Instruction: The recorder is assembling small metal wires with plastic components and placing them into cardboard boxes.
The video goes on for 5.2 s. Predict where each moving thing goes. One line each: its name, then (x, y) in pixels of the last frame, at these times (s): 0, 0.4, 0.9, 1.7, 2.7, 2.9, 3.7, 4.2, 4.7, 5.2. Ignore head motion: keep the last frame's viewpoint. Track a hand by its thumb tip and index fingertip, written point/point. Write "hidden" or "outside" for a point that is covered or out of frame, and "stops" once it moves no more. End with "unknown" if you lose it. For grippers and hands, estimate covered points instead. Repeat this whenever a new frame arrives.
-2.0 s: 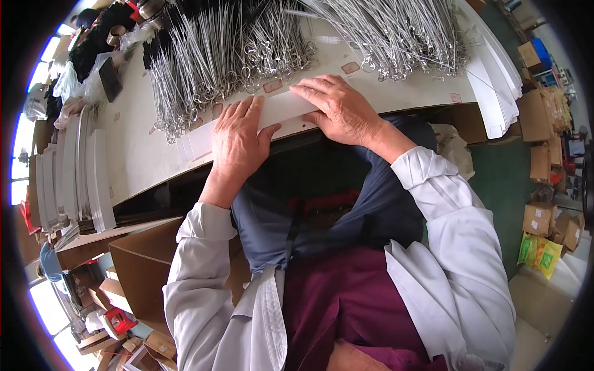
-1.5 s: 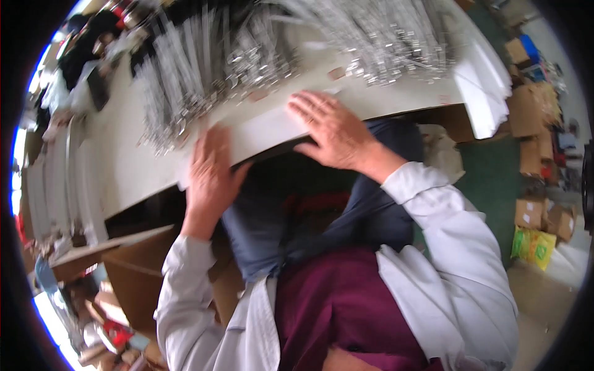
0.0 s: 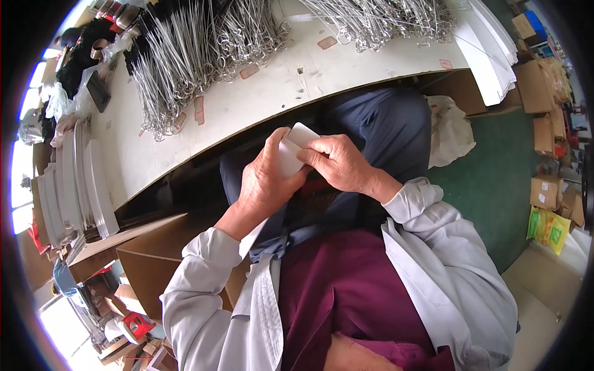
long white cardboard box: (277, 176) (292, 176) (299, 184) (303, 187) (157, 189) (138, 188) (130, 167) stops
left hand: (303, 170)/(285, 131) (313, 175)/(301, 146) (315, 184)/(293, 153) (315, 188)/(293, 161) (155, 165)/(139, 166) (134, 150)/(121, 159) (192, 53)/(188, 30) (406, 4)/outside (415, 2)/outside outside
right hand: (300, 150)/(301, 152) (308, 160)/(310, 138) (305, 164)/(307, 165) (304, 178)/(299, 163) (299, 134)/(296, 128) (306, 131)/(307, 127) (456, 33)/(443, 35) (453, 22)/(441, 23) (429, 6)/(423, 16) outside/(415, 7)

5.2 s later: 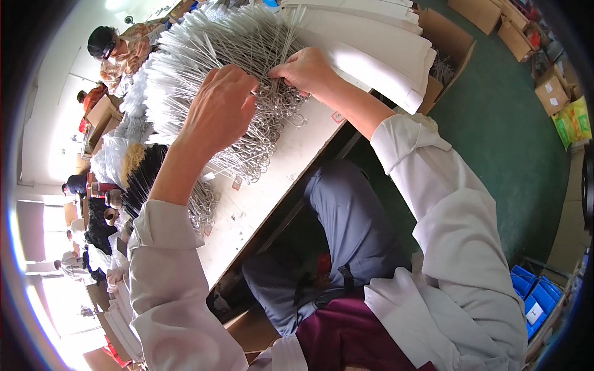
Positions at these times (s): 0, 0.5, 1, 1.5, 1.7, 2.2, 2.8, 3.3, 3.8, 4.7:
bunch of white-bristled wire brushes: (284, 51) (268, 42) (230, 59) (222, 48) (197, 127) (203, 223) (217, 218) (220, 211) (186, 226) (180, 231)
bunch of black-bristled wire brushes: hidden hidden hidden hidden hidden hidden hidden hidden (150, 248) (97, 241)
left hand: (249, 97)/(252, 86) (251, 100)/(245, 90) (245, 100)/(235, 87) (235, 105)/(226, 85) (194, 141)/(213, 124) (214, 228)/(225, 228) (184, 256)/(176, 251) (190, 249)/(186, 249) (163, 250)/(164, 249) (68, 281)/(67, 269)
right hand: (271, 74)/(282, 79) (255, 49)/(265, 59) (215, 66)/(228, 63) (206, 51)/(217, 58) (230, 141)/(237, 144) (234, 236)/(242, 245) (236, 230)/(239, 238) (234, 223)/(231, 223) (197, 231)/(189, 233) (151, 217)/(158, 226)

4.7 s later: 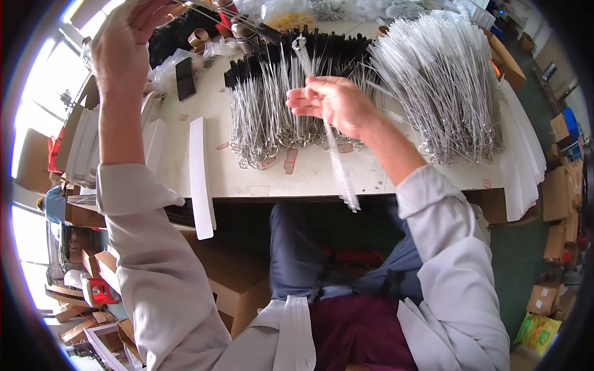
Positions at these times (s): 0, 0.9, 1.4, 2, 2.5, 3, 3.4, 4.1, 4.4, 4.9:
long white cardboard box: (200, 178) (200, 178) (200, 178) (200, 178) (201, 176) (214, 176) (216, 188) (238, 201) (232, 203) (274, 208)
bunch of white-bristled wire brushes: (327, 121) (347, 153) (355, 222) (367, 198) (351, 203) (324, 252) (323, 248) (315, 231) (311, 232) hidden
bunch of black-bristled wire brushes: (227, 19) (254, 126) (350, 211) (366, 194) (348, 202) (321, 253) (320, 248) (311, 232) (308, 234) hidden
left hand: (132, 2)/outside (177, 72)/(197, 76) (356, 293)/(360, 289) (347, 280)/(351, 272) (216, 191)/(195, 191) (215, 195)/(239, 167) (228, 185)/(245, 174) (263, 197)/(277, 194) (245, 194)/(261, 191) (296, 213)/(319, 207)
right hand: (314, 78)/(310, 92) (334, 118)/(329, 142) (346, 159)/(330, 170) (364, 156)/(346, 160) (343, 184)/(332, 202) (312, 248)/(315, 257) (320, 246)/(324, 262) (314, 230)/(318, 239) (333, 248)/(340, 247) (325, 251)/(332, 218)

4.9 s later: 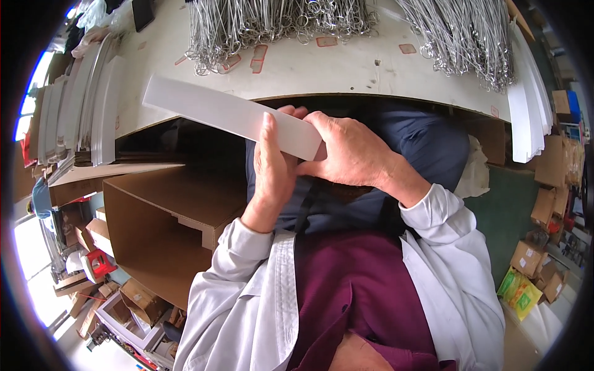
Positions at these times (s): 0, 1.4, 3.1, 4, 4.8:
long white cardboard box: (237, 115) (283, 177) (290, 183) (293, 181) (300, 183)
left hand: (266, 118)/(296, 113) (317, 174)/(297, 149) (319, 179)/(301, 155) (325, 176)/(302, 151) (331, 179)/(308, 152)
right hand: (306, 166)/(312, 125) (352, 138)/(346, 129) (336, 157)/(339, 154) (338, 156)/(346, 154) (340, 163)/(332, 162)

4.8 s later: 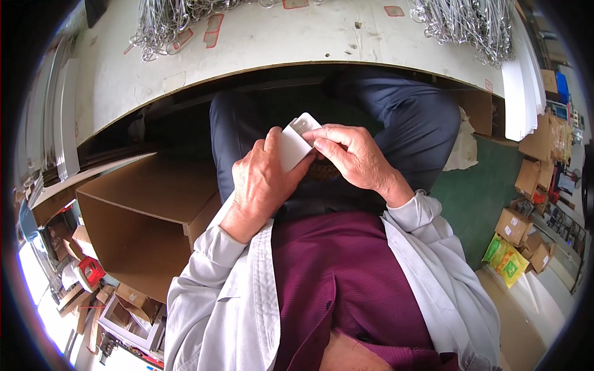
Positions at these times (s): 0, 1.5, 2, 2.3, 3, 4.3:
long white cardboard box: (271, 169) (291, 162) (298, 160) (298, 159) (300, 159) (102, 159)
left hand: (307, 158)/(278, 129) (310, 161)/(301, 122) (312, 163)/(306, 131) (311, 163)/(297, 124) (311, 164)/(298, 131) (123, 158)/(114, 151)
right hand: (316, 140)/(307, 139) (320, 145)/(311, 140) (318, 145)/(316, 134) (312, 146)/(310, 141) (313, 139)/(313, 143) (324, 48)/(323, 40)

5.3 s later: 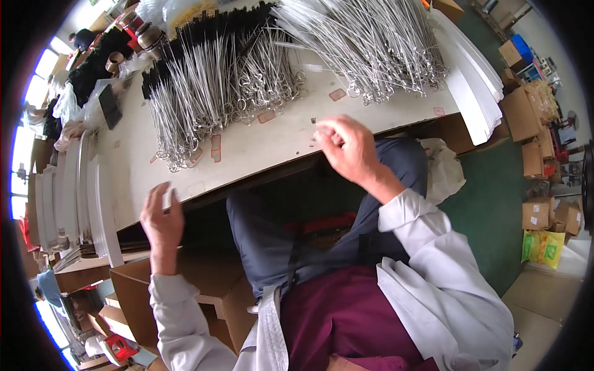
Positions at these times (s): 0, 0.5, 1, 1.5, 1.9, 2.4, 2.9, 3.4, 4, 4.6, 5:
long white cardboard box: hidden hidden (460, 82) (467, 86) (485, 99) (516, 90) (304, 184) (280, 180) (261, 201) (271, 204) (268, 198)
left hand: (169, 195)/(164, 186) (240, 136)/(236, 128) (225, 145)/(223, 138) (224, 145)/(222, 141) (227, 146)/(225, 141) (229, 147)/(228, 139) (327, 199)/(340, 151) (299, 185)/(296, 146) (290, 198)/(287, 163) (294, 200)/(293, 167) (290, 204)/(283, 169)
right hand: (317, 135)/(319, 129) (328, 110)/(331, 101) (458, 116)/(473, 100) (475, 124)/(487, 107) (500, 146)/(511, 132) (507, 133)/(519, 132) (353, 199)/(348, 163) (343, 177)/(350, 148) (317, 186)/(320, 174) (322, 192)/(325, 159) (318, 193)/(306, 164)

